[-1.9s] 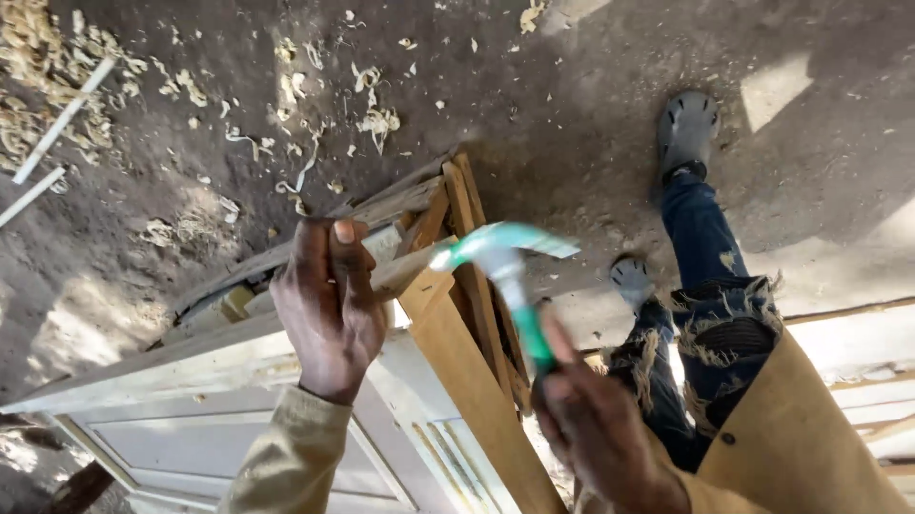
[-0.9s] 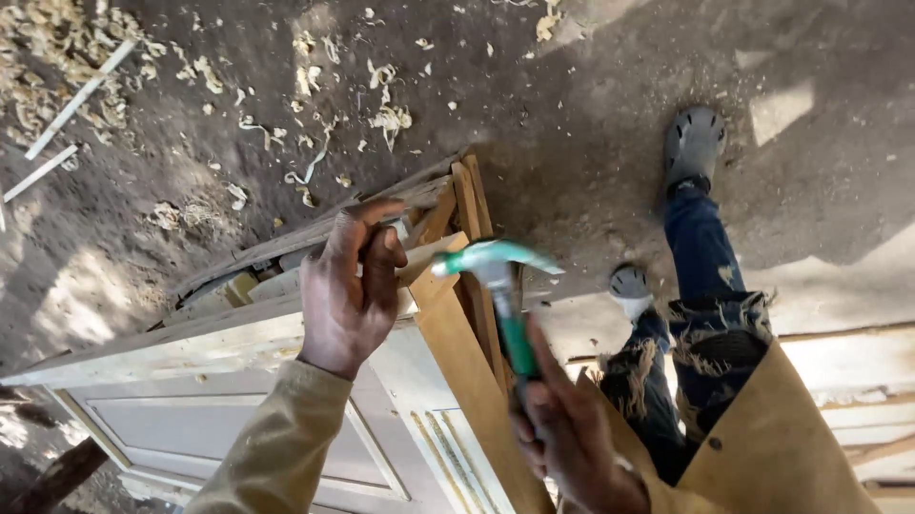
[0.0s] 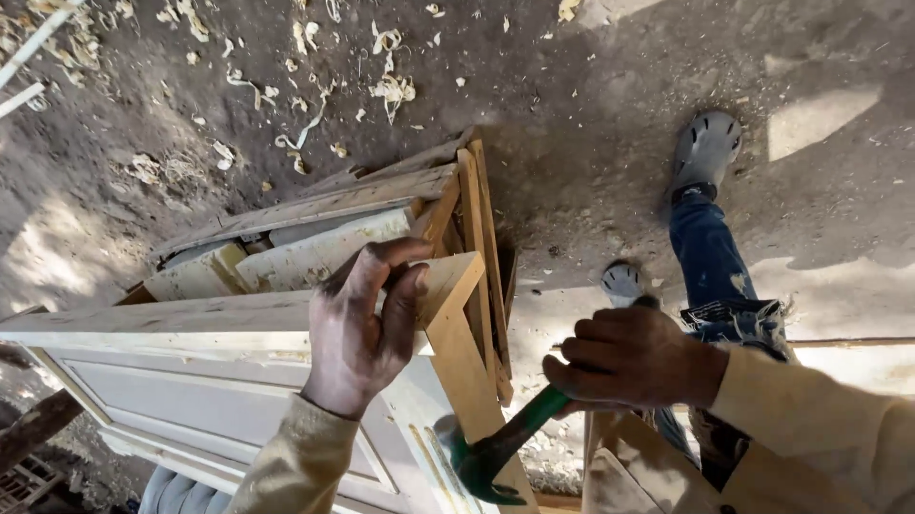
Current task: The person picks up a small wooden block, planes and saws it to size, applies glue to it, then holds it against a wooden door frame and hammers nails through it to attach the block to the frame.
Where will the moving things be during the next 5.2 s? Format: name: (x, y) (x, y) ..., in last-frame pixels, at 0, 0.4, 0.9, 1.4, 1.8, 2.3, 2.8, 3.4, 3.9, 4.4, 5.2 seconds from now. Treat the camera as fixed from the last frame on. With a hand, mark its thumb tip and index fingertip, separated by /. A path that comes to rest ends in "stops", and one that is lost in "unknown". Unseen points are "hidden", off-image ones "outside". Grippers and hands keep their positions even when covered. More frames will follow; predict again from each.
green claw hammer: (540, 410) (537, 355) (541, 364) (546, 370) (562, 360) (534, 412) (535, 428) (538, 423) (523, 358) (566, 434) (552, 449)
left hand: (416, 270)/(427, 254) (417, 262)/(446, 254) (418, 267)/(445, 247) (387, 275)/(415, 265) (442, 375)/(429, 317) (466, 335)/(417, 307) (469, 346)/(418, 314) (473, 345)/(416, 314) (472, 335)/(414, 313) (468, 356)/(421, 313) (454, 376)/(411, 338)
right hand: (554, 398)/(560, 368) (562, 345)/(569, 335) (558, 338)/(561, 324) (566, 356)/(575, 333) (570, 373)/(593, 341) (534, 421)/(550, 370) (543, 428)/(559, 376) (543, 426)/(555, 374) (536, 380)/(561, 335) (582, 454)/(571, 435) (560, 506)/(537, 503)

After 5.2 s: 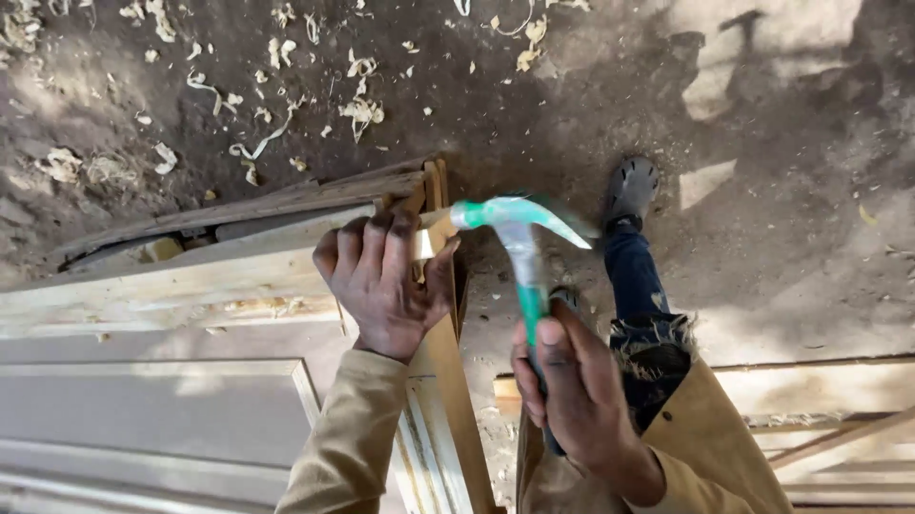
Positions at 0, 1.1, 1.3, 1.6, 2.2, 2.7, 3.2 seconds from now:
green claw hammer: (530, 293) (565, 219) (544, 190) (501, 183) (533, 202) (510, 267) (504, 251)
left hand: (448, 240)/(407, 216) (473, 222)/(423, 196) (469, 225)/(414, 208) (458, 224)/(399, 219) (461, 221)/(407, 208) (463, 241)/(409, 220) (466, 229)/(411, 218)
right hand: (540, 327)/(514, 354) (589, 232)/(571, 282) (579, 191)/(587, 244) (544, 173)/(581, 213) (555, 228)/(539, 232) (516, 295)/(527, 288) (497, 285)/(523, 274)

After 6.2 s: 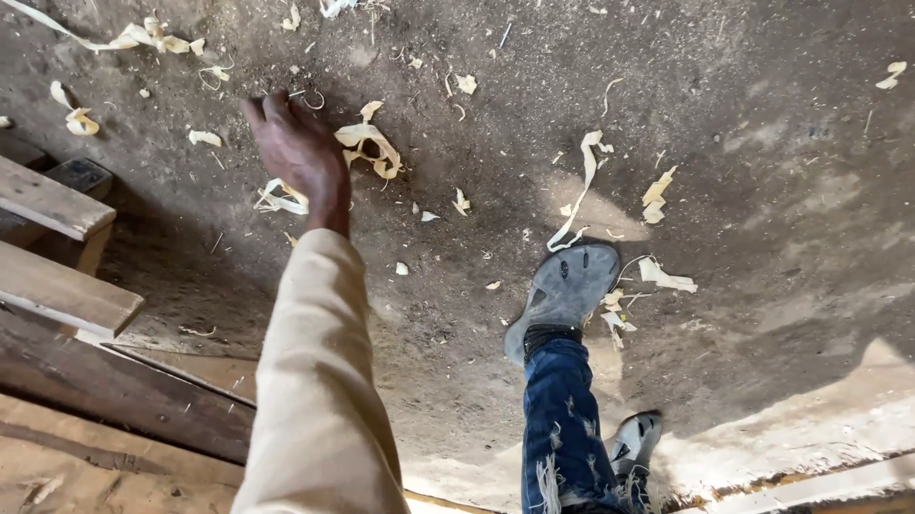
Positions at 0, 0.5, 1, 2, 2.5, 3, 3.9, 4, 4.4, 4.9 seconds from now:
left hand: (296, 101)/(296, 103) (286, 123)/(293, 112) outside/(859, 512) outside outside outside outside outside outside outside

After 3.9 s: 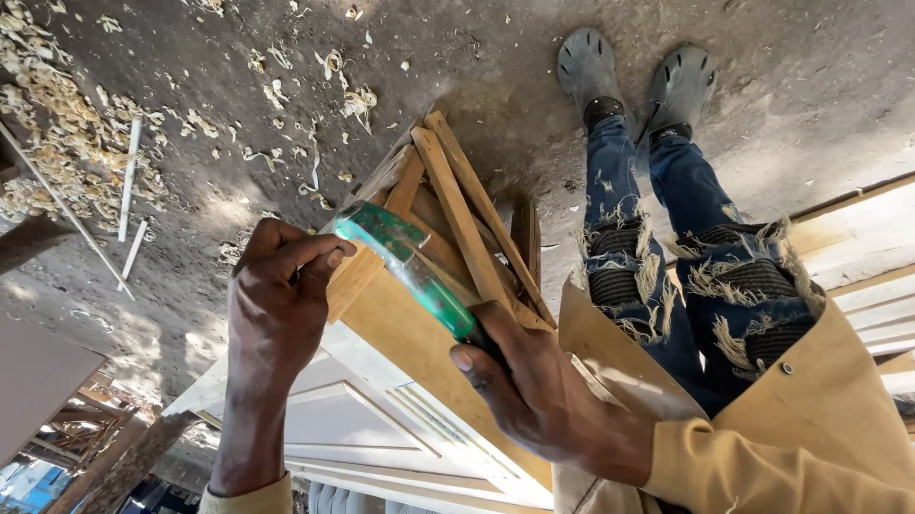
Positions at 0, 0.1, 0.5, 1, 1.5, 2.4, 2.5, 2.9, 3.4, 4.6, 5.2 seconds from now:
green claw hammer: (436, 297) (438, 302) (435, 289) (433, 276) (473, 268) (479, 233) (517, 245) (418, 286) (443, 250) (441, 265) (412, 312)
small metal nail: hidden hidden hidden hidden hidden hidden hidden hidden hidden (189, 218) (314, 295)
left hand: (332, 253)/(347, 245) (330, 249)/(342, 243) (332, 251)/(347, 243) (336, 252)/(348, 248) (297, 253)/(300, 218) (193, 240)/(193, 244) (193, 241)/(193, 242) (202, 264)/(203, 252) (131, 283)/(197, 245) (211, 254)/(216, 265) (315, 303)/(321, 313)
right hand: (466, 353)/(463, 349) (466, 357)/(462, 352) (462, 346)/(460, 357) (463, 323)/(470, 352) (473, 331)/(474, 355) (518, 289)/(487, 311) (493, 318)/(469, 322) (472, 307)/(472, 347) (475, 302)/(470, 333) (467, 309)/(476, 338) (435, 357)/(445, 373)

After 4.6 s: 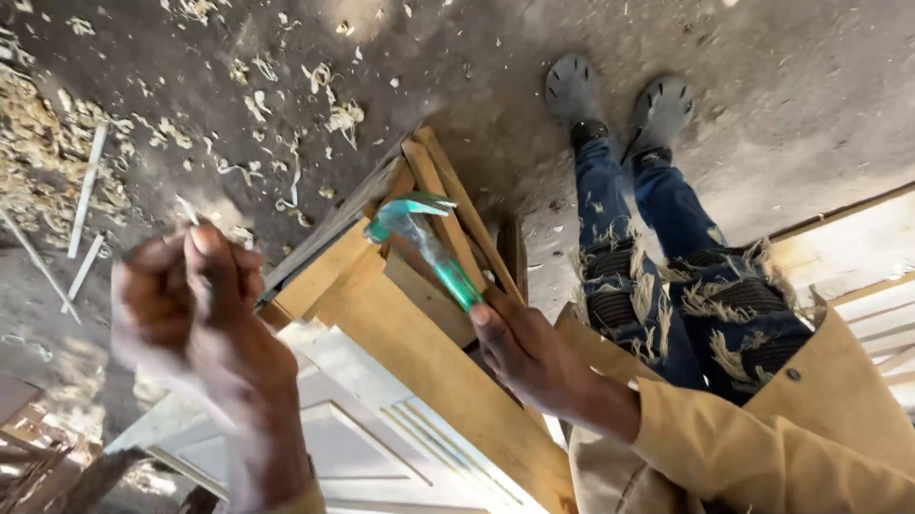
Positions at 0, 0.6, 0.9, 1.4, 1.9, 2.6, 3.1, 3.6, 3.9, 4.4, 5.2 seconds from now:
green claw hammer: (449, 274) (424, 321) (412, 333) (411, 324) (413, 309) (433, 294) (525, 281) (462, 254) (455, 256) (447, 265) (383, 338)
small metal nail: (187, 210) (314, 304) (319, 303) (318, 301) (326, 291) (335, 279) (334, 277) (350, 258) (360, 248) (358, 249) hidden
left hand: (212, 250)/(212, 265) (314, 314)/(322, 323) (327, 311)/(321, 321) (330, 313)/(320, 317) (329, 308)/(323, 317) (345, 286)/(345, 298) (343, 287)/(340, 288) (371, 252)/(380, 275) (364, 259)/(370, 263) (363, 259)/(365, 254) (123, 334)/(164, 320)
right hand: (478, 320)/(485, 353) (452, 368)/(458, 388) (441, 376)/(444, 393) (442, 366)/(440, 378) (465, 353)/(461, 376) (460, 341)/(469, 370) (479, 354)/(478, 367) (481, 299)/(487, 328) (474, 303)/(482, 335) (480, 291)/(488, 326) (423, 390)/(435, 417)

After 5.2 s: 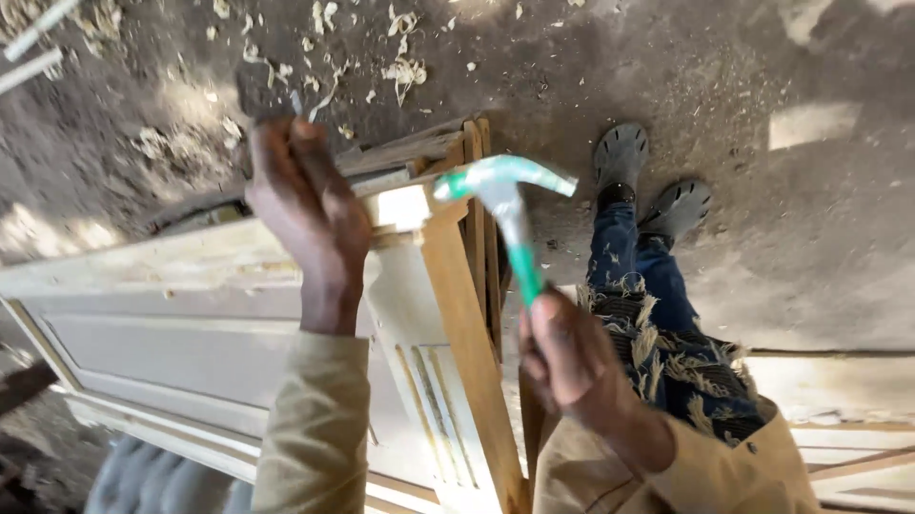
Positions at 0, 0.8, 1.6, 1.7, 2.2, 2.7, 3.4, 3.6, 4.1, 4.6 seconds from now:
green claw hammer: (519, 257) (537, 266) (534, 284) (530, 240) (578, 269) (618, 150) (556, 158) (618, 27) (557, 140) (585, 21)
small metal nail: (296, 104) (288, 105) (297, 98) (298, 97) (286, 104) (348, 160) (338, 147) (333, 144) (331, 166) (342, 163)
left hand: (295, 127)/(319, 139) (285, 131)/(298, 147) (283, 129)/(300, 139) (288, 123)/(303, 134) (277, 128)/(302, 105) (451, 185)/(369, 156) (382, 148)/(365, 154) (373, 139)/(365, 149) (387, 161)/(353, 160) (366, 169)/(367, 158)
right hand: (551, 315)/(530, 348) (558, 255)/(567, 228) (538, 263)/(568, 225) (546, 249)/(557, 208) (603, 274)/(601, 262) (665, 169)/(618, 202) (603, 129)/(616, 130) (647, 17)/(650, 95) (591, 115)/(626, 164) (601, 22)/(622, 97)

